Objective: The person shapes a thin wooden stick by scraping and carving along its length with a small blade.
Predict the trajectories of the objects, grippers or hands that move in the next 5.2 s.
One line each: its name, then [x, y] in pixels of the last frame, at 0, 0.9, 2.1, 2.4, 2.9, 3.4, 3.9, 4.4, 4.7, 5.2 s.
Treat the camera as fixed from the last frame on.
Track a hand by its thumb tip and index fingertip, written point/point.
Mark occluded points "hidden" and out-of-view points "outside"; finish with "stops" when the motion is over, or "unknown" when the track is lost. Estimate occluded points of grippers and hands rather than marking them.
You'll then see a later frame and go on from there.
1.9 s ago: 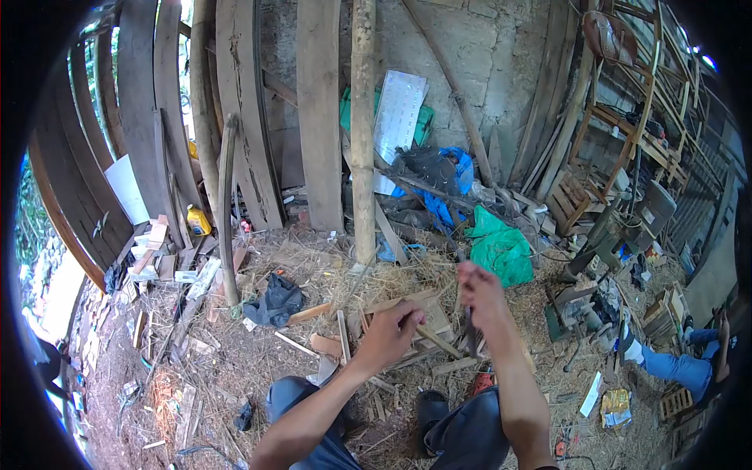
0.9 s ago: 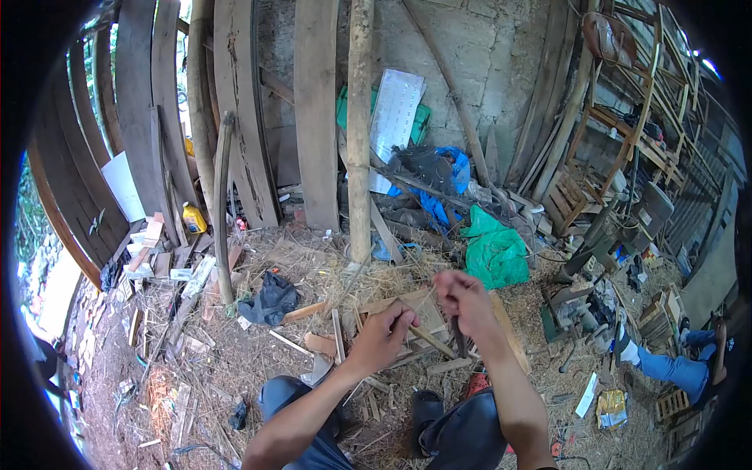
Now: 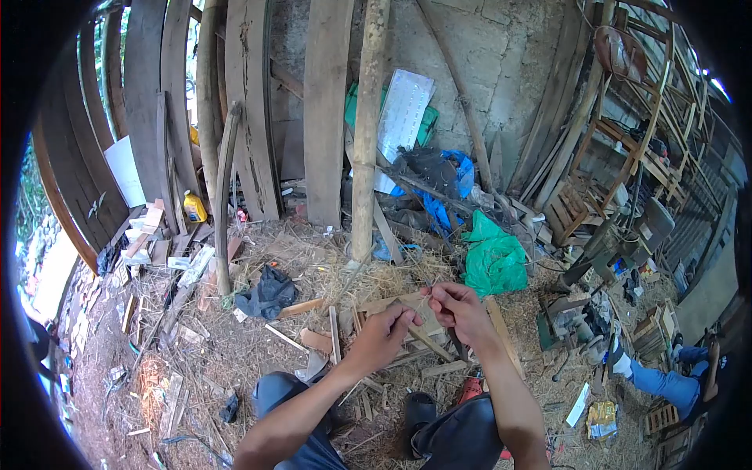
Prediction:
thin wooden stick: [423, 300] [431, 292] [451, 276] [444, 279] [443, 278] [441, 277] [449, 276] [453, 289] [409, 301] [361, 246]
small knife with dark handle: [448, 323] [452, 320] [460, 305] [442, 321] [450, 321] [447, 322] [450, 321] [481, 306] [453, 302] [432, 304]
left hand: [411, 316]/[415, 323] [411, 314]/[417, 323] [408, 314]/[410, 315] [405, 315]/[406, 315] [405, 316]/[406, 315] [404, 312]/[405, 313] [405, 314]/[407, 313] [403, 321]/[403, 323] [379, 294]/[382, 297] [395, 298]/[399, 301]
right hand: [437, 289]/[425, 290] [443, 281]/[432, 282] [460, 270]/[449, 272] [429, 292]/[420, 296] [438, 287]/[428, 292] [434, 288]/[425, 293] [435, 288]/[427, 293] [480, 270]/[472, 271] [434, 304]/[438, 294] [413, 306]/[416, 302]

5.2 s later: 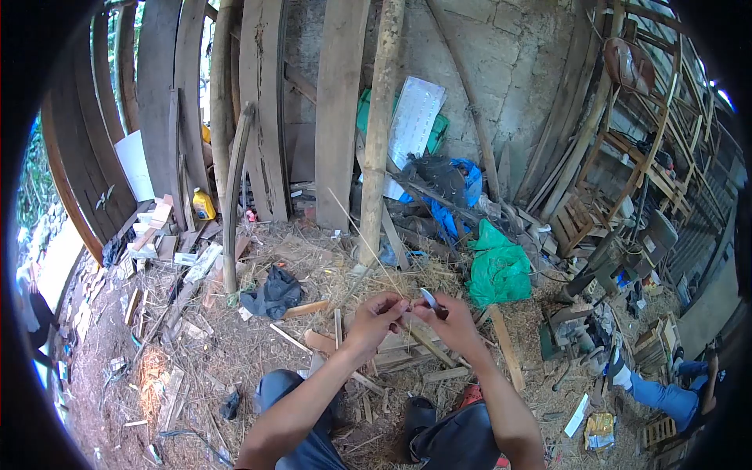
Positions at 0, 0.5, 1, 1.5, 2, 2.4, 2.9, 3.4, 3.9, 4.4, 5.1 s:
thin wooden stick: [371, 250] [412, 308] [416, 304] [419, 308] [430, 307] [416, 308] [429, 311] [422, 308] [438, 312] [425, 307] [425, 306]
small knife with dark handle: [438, 309] [441, 308] [456, 314] [438, 318] [482, 317] [440, 323] [466, 321] [444, 326] [487, 319] [449, 321] [447, 321]
left hand: [403, 302]/[406, 304] [411, 313]/[418, 301] [405, 309]/[405, 307] [412, 314]/[412, 313] [419, 318]/[415, 318] [410, 313]/[413, 316] [419, 318]/[419, 321] [415, 313]/[419, 318] [422, 325]/[423, 329] [415, 316]/[421, 322] [416, 316]/[414, 315]
right hand: [420, 310]/[423, 306] [425, 314]/[428, 307] [454, 287]/[442, 284] [430, 299]/[425, 307] [471, 278]/[466, 281] [433, 295]/[425, 298] [451, 288]/[446, 291] [433, 295]/[422, 298] [490, 275]/[480, 278] [438, 292]/[428, 296] [435, 294]/[425, 301]

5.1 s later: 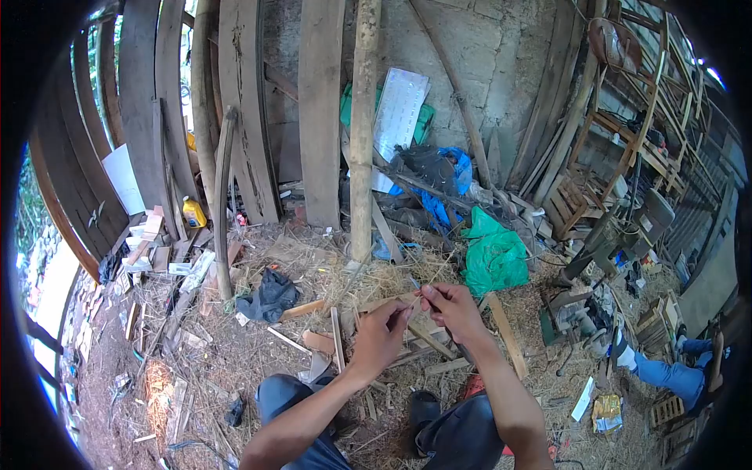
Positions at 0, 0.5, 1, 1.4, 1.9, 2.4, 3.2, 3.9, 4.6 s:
thin wooden stick: [417, 301] [421, 299] [424, 294] [438, 291] [421, 292] [431, 296] [426, 289] [425, 301] [429, 298]
small knife with dark handle: [441, 315] [439, 316] [446, 317] [485, 301] [450, 316] [468, 303] [467, 304] stops
right hand: [426, 289]/[417, 296] [426, 288]/[417, 296] [431, 286]/[423, 295] [482, 260]/[474, 267] [441, 278]/[431, 276] [464, 268]/[455, 272] [469, 269]/[460, 268] [451, 272]/[445, 278] [453, 273]/[445, 278]

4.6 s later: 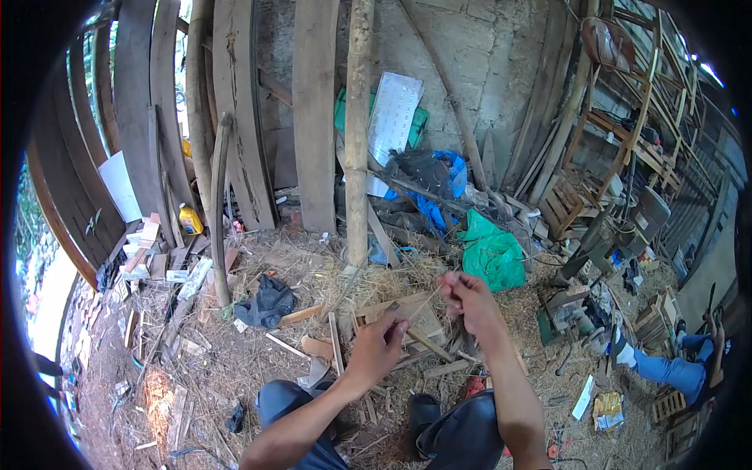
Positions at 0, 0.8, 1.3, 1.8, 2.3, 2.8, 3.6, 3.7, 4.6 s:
thin wooden stick: [425, 302] [427, 297] [429, 301] [427, 292] [423, 298] [421, 300] [421, 302] [423, 301] [404, 307]
small knife with dark handle: [458, 309] [455, 317] [459, 315] [476, 300] [459, 299] [457, 300] [455, 299] [458, 297] [428, 315]
right hand: [449, 277]/[441, 282] [438, 290]/[429, 294] [442, 285]/[434, 293] [477, 269]/[463, 276] [452, 278]/[446, 277] [450, 276]/[443, 280] [450, 277]/[443, 282] [450, 278]/[443, 284] [421, 297]/[415, 300]

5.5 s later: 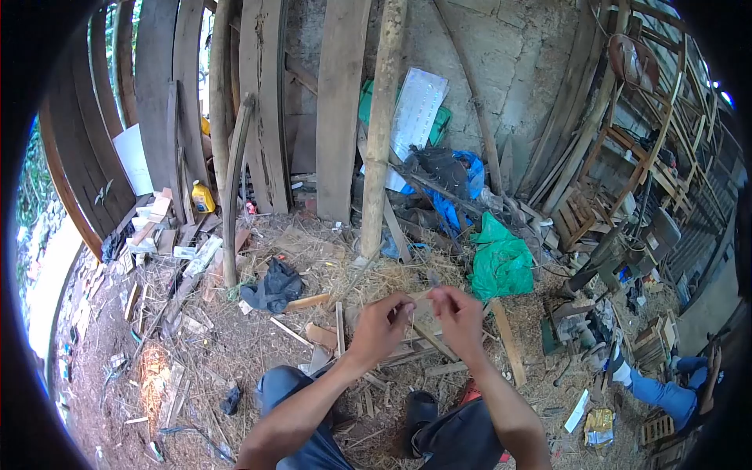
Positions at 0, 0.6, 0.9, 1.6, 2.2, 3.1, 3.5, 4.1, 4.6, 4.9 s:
thin wooden stick: [417, 301] [412, 299] [412, 300] [374, 325] [378, 322] [387, 301] [390, 312] [394, 313] stops
small knife with dark handle: [447, 311] [433, 315] [438, 314] [437, 324] [456, 313] [457, 307] [434, 329] [441, 317] [454, 317] [441, 316]
right hand: [442, 292]/[436, 295] [430, 297]/[426, 301] [436, 295]/[429, 298] [428, 299]/[424, 305] [452, 281]/[442, 286] [454, 281]/[442, 287] [424, 300]/[417, 296] [432, 294]/[426, 294] [446, 286]/[439, 292] [431, 293]/[425, 299]

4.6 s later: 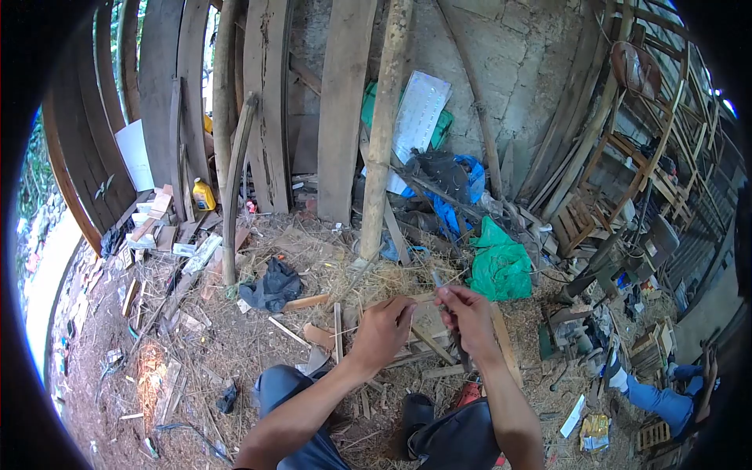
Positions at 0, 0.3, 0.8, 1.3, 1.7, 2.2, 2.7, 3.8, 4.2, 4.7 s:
thin wooden stick: [396, 313] [399, 313] [402, 311] [399, 312] [402, 312] [402, 313] [399, 315] [393, 306] [415, 297] [405, 240]
small knife with dark handle: [452, 320] [440, 318] [441, 318] [449, 312] [437, 322] [448, 314] [459, 311] [478, 286] [458, 305] [447, 304]
left hand: [412, 309]/[411, 306] [415, 308]/[415, 305] [412, 308]/[411, 305] [416, 309]/[416, 308] [412, 307]/[412, 304] [415, 310]/[413, 309] [414, 311]/[412, 310] [402, 305]/[400, 302] [392, 300]/[394, 298] [404, 294]/[400, 284]
right hand: [445, 289]/[438, 295] [431, 295]/[424, 301] [431, 296]/[426, 300] [440, 289]/[436, 298] [433, 298]/[427, 299] [442, 289]/[437, 296] [452, 285]/[446, 289] [465, 281]/[468, 279] [446, 301]/[447, 295] [433, 301]/[434, 298]

